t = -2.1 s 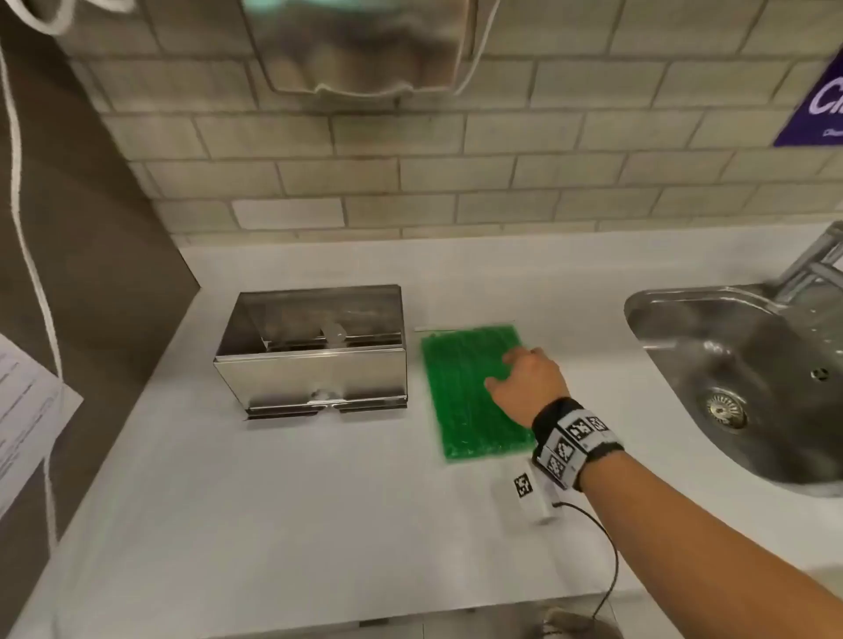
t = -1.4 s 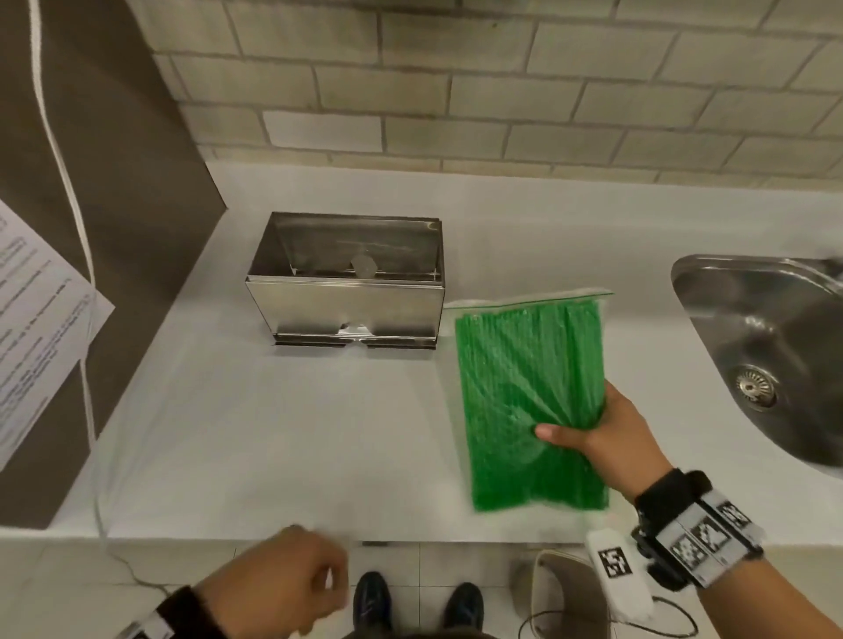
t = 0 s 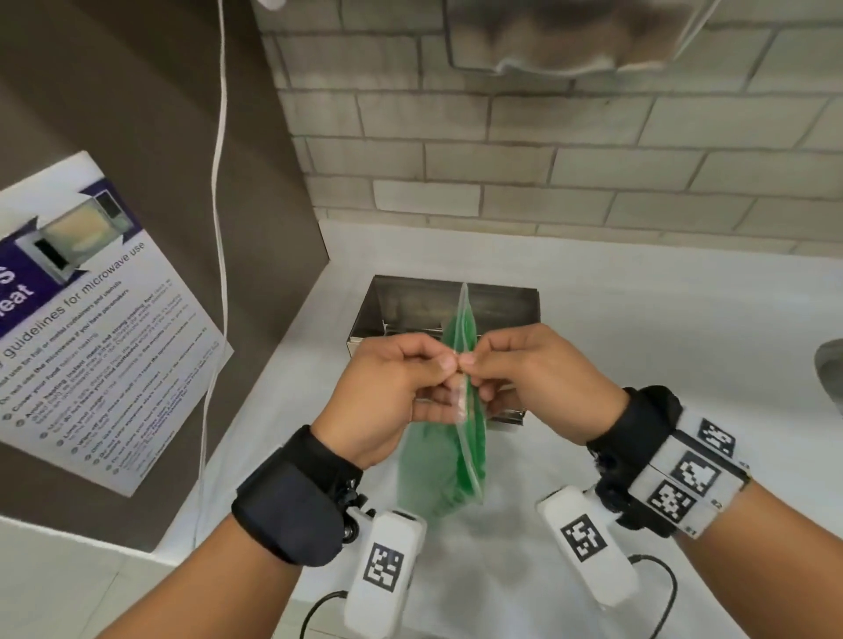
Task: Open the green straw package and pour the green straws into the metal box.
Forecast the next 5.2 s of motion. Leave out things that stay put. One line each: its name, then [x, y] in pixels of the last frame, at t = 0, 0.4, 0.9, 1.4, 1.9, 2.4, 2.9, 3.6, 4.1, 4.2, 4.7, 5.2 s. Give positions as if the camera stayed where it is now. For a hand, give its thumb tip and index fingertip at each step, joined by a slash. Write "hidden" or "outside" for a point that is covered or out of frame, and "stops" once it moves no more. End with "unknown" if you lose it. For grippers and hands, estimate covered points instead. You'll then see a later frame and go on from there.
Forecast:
clear plastic zip bag: [450, 422] [471, 431] [444, 422] [424, 402] [413, 395] [405, 386] [409, 385] [397, 411] [418, 371] [418, 373] [425, 380] [435, 393]
bunch of green straws: [457, 419] [471, 431] [450, 422] [430, 408] [420, 404] [411, 394] [415, 381] [407, 402] [423, 349] [422, 348] [435, 358] [442, 361]
left hand: [450, 364]/[459, 374] [482, 361]/[486, 370] [452, 357]/[456, 361] [357, 340]/[361, 318] [407, 335]/[380, 347] [386, 326]/[385, 285] [423, 380]/[376, 290] [404, 363]/[361, 284] [410, 391]/[377, 278] [416, 389]/[390, 294] [379, 337]/[394, 313] [377, 336]/[388, 303]
right hand: [458, 361]/[475, 383] [496, 352]/[504, 371] [460, 333]/[475, 364] [504, 350]/[540, 354] [456, 328]/[443, 321] [470, 339]/[436, 306] [455, 347]/[442, 278] [421, 398]/[415, 332] [422, 385]/[441, 302] [417, 381]/[433, 292] [416, 393]/[437, 317] [404, 386]/[433, 322]

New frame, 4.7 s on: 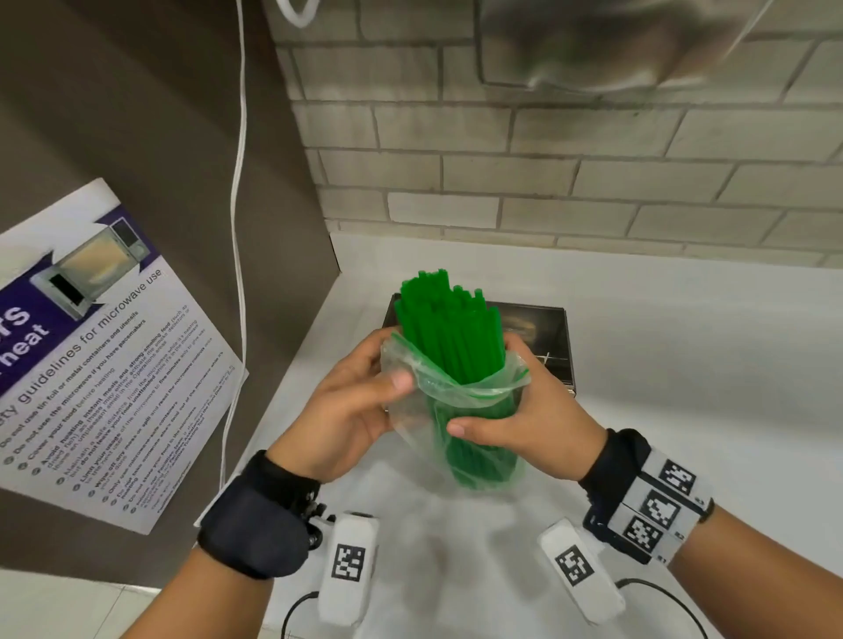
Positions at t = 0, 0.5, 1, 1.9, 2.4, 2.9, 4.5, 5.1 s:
clear plastic zip bag: [461, 415] [470, 426] [467, 421] [574, 339] [531, 347] [520, 306] [579, 194] [538, 245]
bunch of green straws: [461, 382] [468, 384] [445, 380] [534, 329] [490, 339] [480, 318] [486, 341] [486, 341]
left hand: [415, 373]/[424, 342] [408, 367]/[419, 332] [459, 380]/[471, 358] [387, 394]/[360, 288] [409, 385]/[403, 282] stops
right hand: [451, 428]/[470, 345] [439, 420]/[462, 348] [424, 422]/[471, 337] [582, 385]/[546, 289] [533, 346]/[538, 315] [561, 301]/[539, 264] [573, 103]/[588, 104] [586, 123]/[591, 154]

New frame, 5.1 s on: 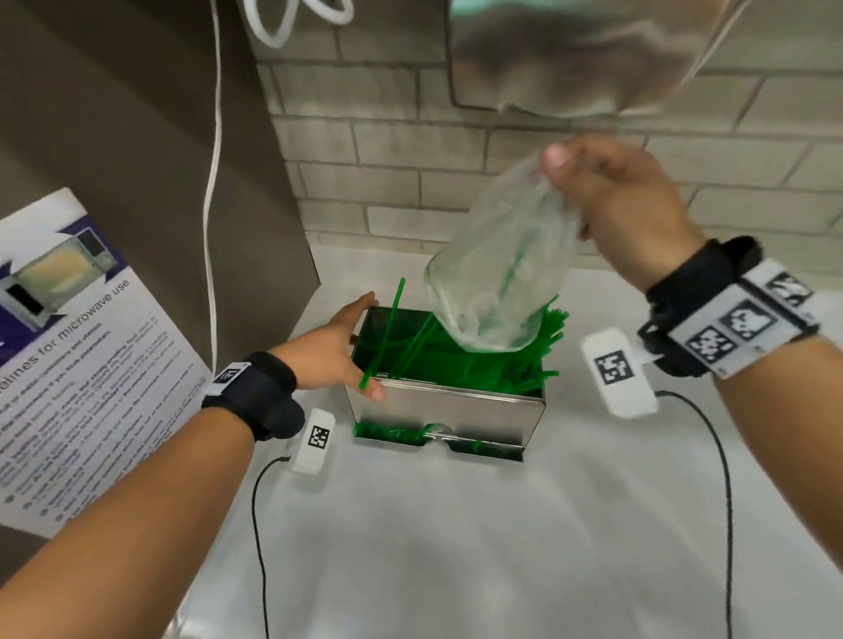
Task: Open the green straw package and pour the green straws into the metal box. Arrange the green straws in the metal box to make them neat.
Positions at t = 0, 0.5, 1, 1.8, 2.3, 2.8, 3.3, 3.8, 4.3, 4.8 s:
clear plastic zip bag: [503, 261] [542, 209] [596, 382] hidden hidden hidden hidden hidden hidden hidden
bunch of green straws: [461, 356] [461, 356] [461, 356] [467, 354] [457, 357] [482, 365] [393, 297] [407, 292] [476, 213] [542, 152]
left hand: [382, 398]/[375, 297] [381, 398]/[374, 297] [384, 399]/[378, 298] [460, 371]/[449, 324] [441, 336]/[436, 354] [487, 405]/[477, 385] [437, 275]/[423, 285] [368, 197]/[331, 150] [364, 242]/[399, 262] [442, 314]/[439, 308]
right hand: [545, 147]/[551, 175] [631, 85]/[588, 139] [599, 404]/[618, 400] [475, 347]/[462, 342] [460, 291]/[468, 302] [473, 309]/[476, 311] [470, 275]/[460, 246] [371, 317]/[403, 325] [415, 204]/[426, 239] [463, 170]/[468, 204]

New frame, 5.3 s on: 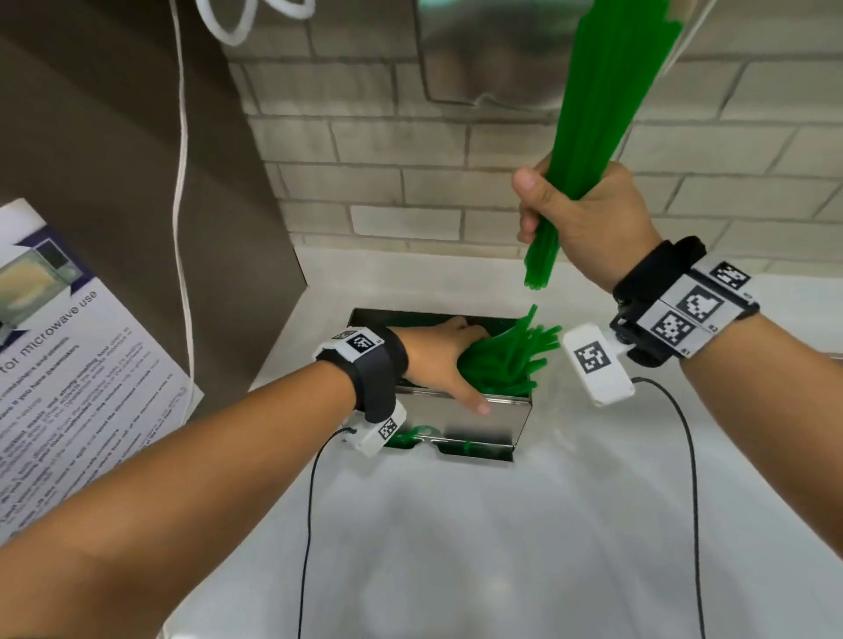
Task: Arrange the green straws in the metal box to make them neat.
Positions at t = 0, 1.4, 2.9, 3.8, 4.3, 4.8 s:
bunch of green straws: [586, 138] [477, 324] [291, 267] [293, 289] [356, 277] [393, 280]
left hand: [485, 412]/[486, 344] [465, 400]/[477, 359] [312, 245]/[303, 237] [334, 286]/[326, 277] [385, 289]/[386, 271] [406, 284]/[400, 260]
right hand: [519, 173]/[528, 205] [443, 271]/[452, 287] [450, 268]/[458, 282] [426, 258]/[425, 257] [403, 180]/[402, 171] [393, 228]/[399, 246]

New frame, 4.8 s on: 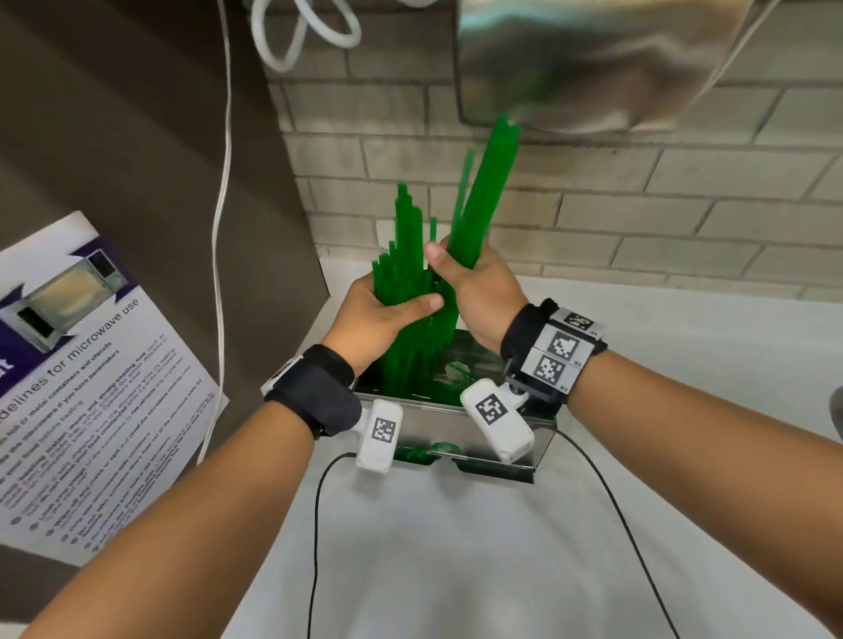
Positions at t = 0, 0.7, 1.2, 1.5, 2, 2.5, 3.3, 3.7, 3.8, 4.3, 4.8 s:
bunch of green straws: [421, 296] [428, 312] [418, 320] [419, 327] [386, 317] [372, 283] [351, 289] [311, 261] [315, 261] [356, 263] [372, 286]
left hand: [434, 301]/[428, 277] [443, 342]/[427, 300] [436, 334]/[429, 303] [441, 340]/[429, 310] [411, 301]/[402, 290] [400, 255]/[393, 239] [376, 252]/[367, 239] [337, 226]/[319, 206] [341, 226]/[324, 206] [379, 223]/[361, 205] [397, 255]/[382, 239]
right hand: [424, 245]/[428, 263] [389, 310]/[427, 276] [376, 303]/[410, 279] [424, 217]/[401, 218] [501, 202]/[469, 218] [455, 334]/[488, 369] [438, 319]/[437, 319] [528, 340]/[528, 329] [532, 337]/[526, 328] [436, 397]/[481, 395] [486, 391]/[500, 377]

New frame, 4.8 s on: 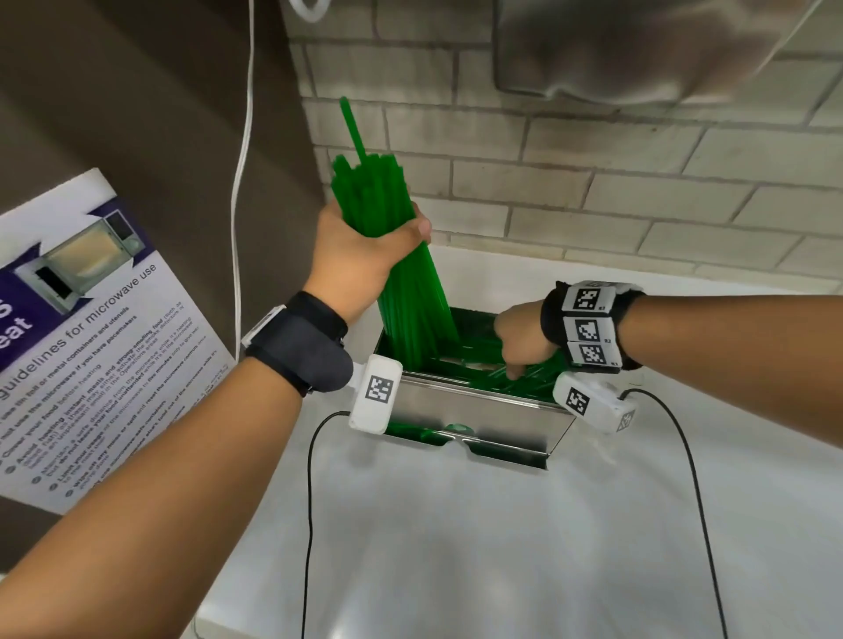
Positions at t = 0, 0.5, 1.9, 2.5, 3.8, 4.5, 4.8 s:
bunch of green straws: [395, 261] [401, 298] [357, 256] [361, 257] [333, 231] [346, 185] [462, 203]
left hand: [423, 229]/[409, 212] [429, 286]/[421, 269] [378, 218]/[360, 201] [386, 223]/[372, 202] [365, 195]/[346, 171] [383, 145]/[363, 121] [484, 163]/[484, 141]
right hand: [504, 375]/[518, 362] [519, 342]/[541, 347] [477, 269]/[493, 261] [430, 327]/[446, 313] [433, 322]/[432, 307] [479, 286]/[448, 240] [432, 265]/[439, 159]

